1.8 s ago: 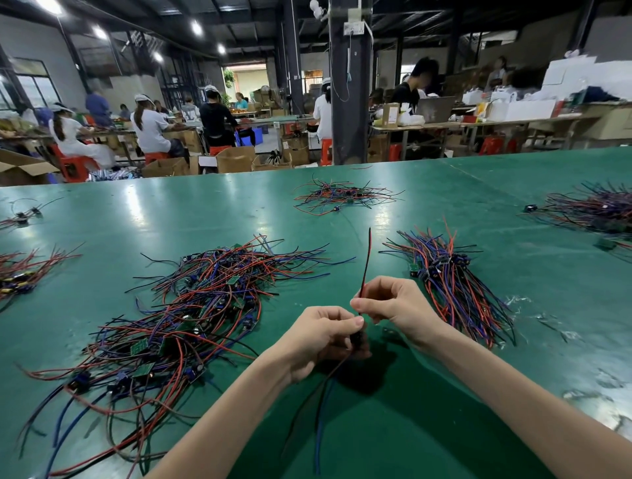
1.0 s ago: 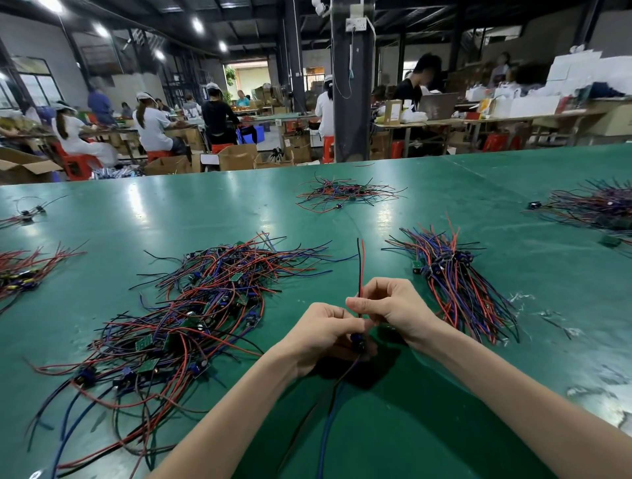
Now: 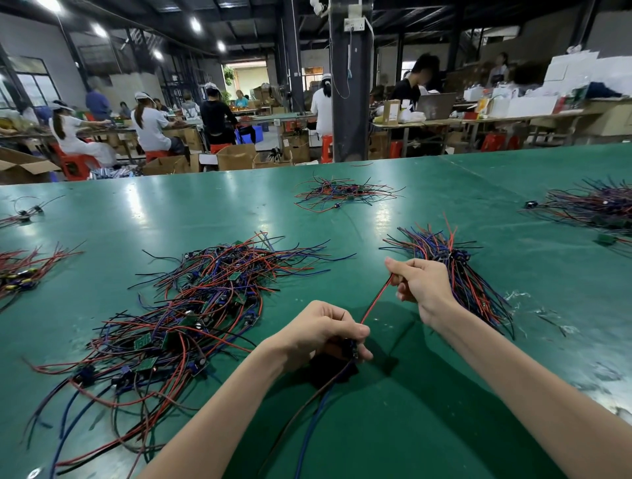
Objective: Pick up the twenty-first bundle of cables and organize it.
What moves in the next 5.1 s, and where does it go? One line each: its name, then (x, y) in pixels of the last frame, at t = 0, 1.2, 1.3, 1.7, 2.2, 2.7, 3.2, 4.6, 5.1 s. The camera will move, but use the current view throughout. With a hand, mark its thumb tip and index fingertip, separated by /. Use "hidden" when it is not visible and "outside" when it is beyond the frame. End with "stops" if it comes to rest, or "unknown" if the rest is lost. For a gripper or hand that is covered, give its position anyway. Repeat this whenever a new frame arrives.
small circuit board with red, black and blue wires: (350, 348) (353, 348) (352, 351) (345, 318) (323, 304) (329, 294) (330, 296) (292, 277) (325, 286)
left hand: (368, 336)/(356, 341) (371, 337)/(359, 340) (370, 336)/(359, 340) (357, 296)/(350, 310) (325, 278)/(324, 294) (341, 299)/(348, 285) (341, 305)/(344, 280) (306, 282)/(300, 270) (338, 294)/(333, 278)
right hand: (384, 259)/(396, 274) (371, 270)/(386, 283) (374, 266)/(386, 281) (368, 267)/(370, 281) (320, 322)/(327, 332) (332, 317)/(322, 323) (335, 320)/(327, 326) (321, 331)/(329, 349) (336, 305)/(338, 315)

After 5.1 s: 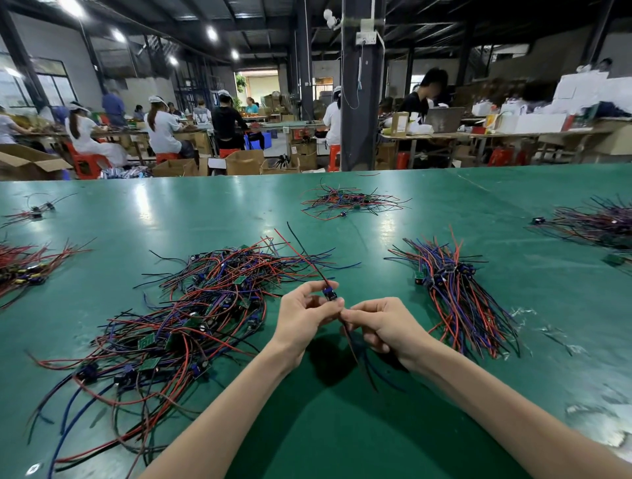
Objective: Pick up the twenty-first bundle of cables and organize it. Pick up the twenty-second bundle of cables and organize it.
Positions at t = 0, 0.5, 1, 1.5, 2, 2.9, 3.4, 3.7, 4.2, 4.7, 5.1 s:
small circuit board with red, black and blue wires: (330, 293) (307, 282) (285, 275) (324, 290) (318, 294) (431, 282) hidden hidden hidden hidden hidden
small circuit board with red and black wires: hidden hidden hidden hidden hidden hidden hidden hidden (284, 247) (342, 270) (334, 270)
left hand: (342, 303)/(338, 286) (319, 291)/(314, 275) (295, 281)/(286, 268) (338, 301)/(333, 286) (330, 302)/(326, 289) (343, 310)/(343, 300) (227, 276)/(220, 282) (234, 278)/(232, 279) (273, 253)/(276, 244) (334, 276)/(336, 276) (331, 277)/(335, 283)
right hand: (340, 314)/(342, 324) (335, 339)/(339, 347) (327, 349)/(329, 354) (331, 319)/(337, 338) (328, 340)/(336, 349) (436, 283)/(444, 290) (395, 279)/(411, 271) (362, 301)/(373, 287) (352, 299)/(357, 290) (338, 301)/(350, 294) (343, 296)/(343, 307)

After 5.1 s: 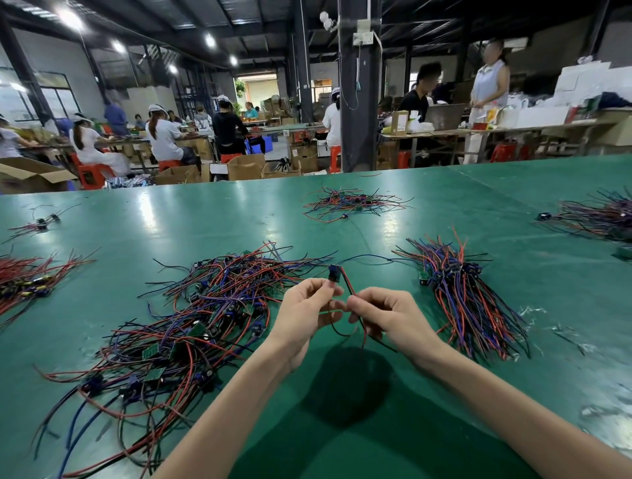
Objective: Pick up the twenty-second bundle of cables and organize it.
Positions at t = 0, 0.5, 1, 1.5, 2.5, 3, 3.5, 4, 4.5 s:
small circuit board with red and black wires: (336, 275) (339, 275) (321, 201) (333, 225) stops
small circuit board with red, black and blue wires: hidden hidden hidden hidden (327, 260) (357, 307) (363, 308) (353, 328) (361, 332)
left hand: (333, 282)/(338, 288) (335, 284)/(337, 290) (334, 200)/(328, 218) (250, 265)/(237, 273) (303, 217)/(308, 222) (335, 270)/(340, 273) (359, 287)/(367, 300) (353, 290)/(350, 290) (356, 290)/(356, 296)
right hand: (346, 300)/(347, 311) (370, 278)/(361, 291) (405, 272)/(385, 279) (371, 296)/(359, 307) (365, 294)/(378, 261) (336, 315)/(337, 313) (344, 319)/(343, 312) (335, 318)/(331, 325) (344, 314)/(340, 338)

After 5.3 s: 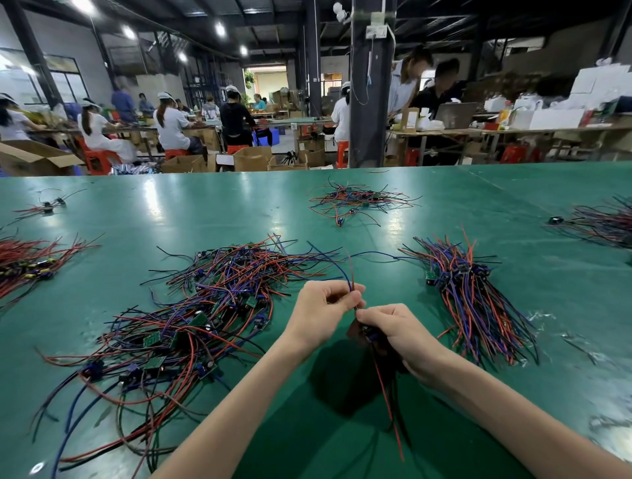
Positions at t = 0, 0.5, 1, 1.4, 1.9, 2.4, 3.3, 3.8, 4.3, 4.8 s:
small circuit board with red, black and blue wires: (370, 333) (367, 345) (367, 344) (364, 347) (367, 332) (365, 334) (362, 342) (360, 344) (357, 347) (373, 324)
left hand: (357, 294)/(364, 289) (329, 269)/(329, 275) (316, 264)/(316, 275) (310, 264)/(303, 283) (357, 292)/(364, 296) (360, 298)/(360, 303) (307, 269)/(317, 273) (305, 268)/(315, 271) (306, 268)/(315, 277) (325, 266)/(334, 284)
right hand: (352, 312)/(348, 336) (349, 326)/(351, 354) (349, 327)/(349, 356) (346, 331)/(349, 359) (354, 308)/(353, 336) (350, 309)/(348, 338) (346, 323)/(347, 351) (344, 326)/(347, 357) (338, 332)/(344, 363) (358, 300)/(352, 326)

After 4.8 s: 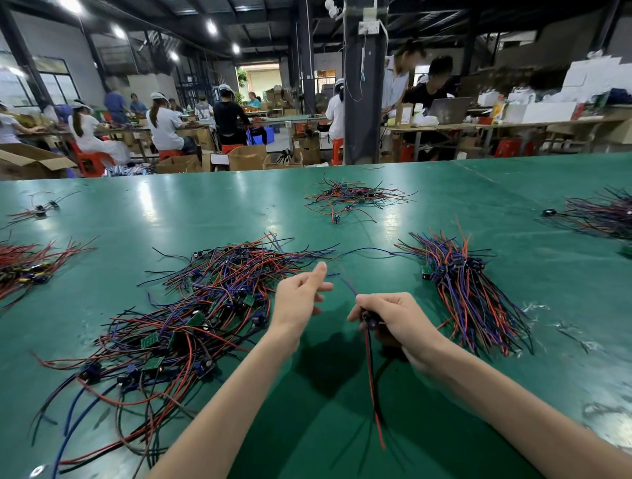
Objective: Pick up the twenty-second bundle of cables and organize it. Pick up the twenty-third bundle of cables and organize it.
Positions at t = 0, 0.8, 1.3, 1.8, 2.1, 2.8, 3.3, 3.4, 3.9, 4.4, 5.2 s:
small circuit board with red, black and blue wires: (369, 319) (360, 284) (357, 282) (308, 267) (306, 268) (310, 272) (321, 270) (333, 274) (383, 246) (451, 274) hidden
left hand: (321, 262)/(330, 280) (363, 292)/(365, 296) (364, 290)/(366, 297) (314, 269)/(319, 277) (310, 270)/(315, 277) (315, 274)/(320, 282) (326, 273)/(331, 281) (338, 277)/(342, 287) (348, 282)/(361, 297) (345, 288)/(359, 301) (242, 283)/(240, 263)
right hand: (354, 295)/(349, 321) (362, 278)/(354, 300) (349, 307)/(350, 315) (324, 340)/(331, 343) (329, 342)/(324, 338) (337, 333)/(326, 334) (333, 343)/(327, 346) (335, 322)/(330, 335) (378, 270)/(375, 276) (460, 290)/(461, 282) (401, 300)/(414, 272)

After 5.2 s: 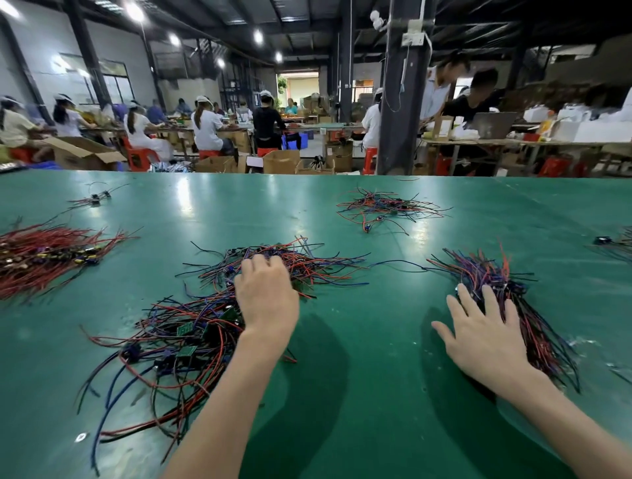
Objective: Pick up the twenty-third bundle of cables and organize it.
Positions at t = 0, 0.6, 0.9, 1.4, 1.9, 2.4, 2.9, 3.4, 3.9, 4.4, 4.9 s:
small circuit board with red, black and blue wires: hidden hidden hidden (246, 231) (360, 304) (387, 313) (391, 329) (398, 340) (402, 349) (409, 359) (405, 362)
left hand: (274, 282)/(273, 263) (244, 280)/(250, 272) (236, 285)/(252, 276) (243, 222)/(240, 212) (338, 243)/(349, 244) (380, 278)/(382, 268) (384, 296)/(392, 299) (386, 301)/(389, 311) (393, 303)/(390, 321) (391, 316)/(386, 332) (356, 286)/(361, 303)
right hand: (432, 316)/(448, 289) (419, 320)/(429, 296) (420, 321)/(428, 300) (405, 319)/(406, 291) (401, 300)/(385, 291) (389, 315)/(374, 315) (383, 315)/(381, 326) (385, 332)/(381, 342) (383, 325)/(380, 348) (393, 344)/(396, 364) (389, 345)/(391, 368)

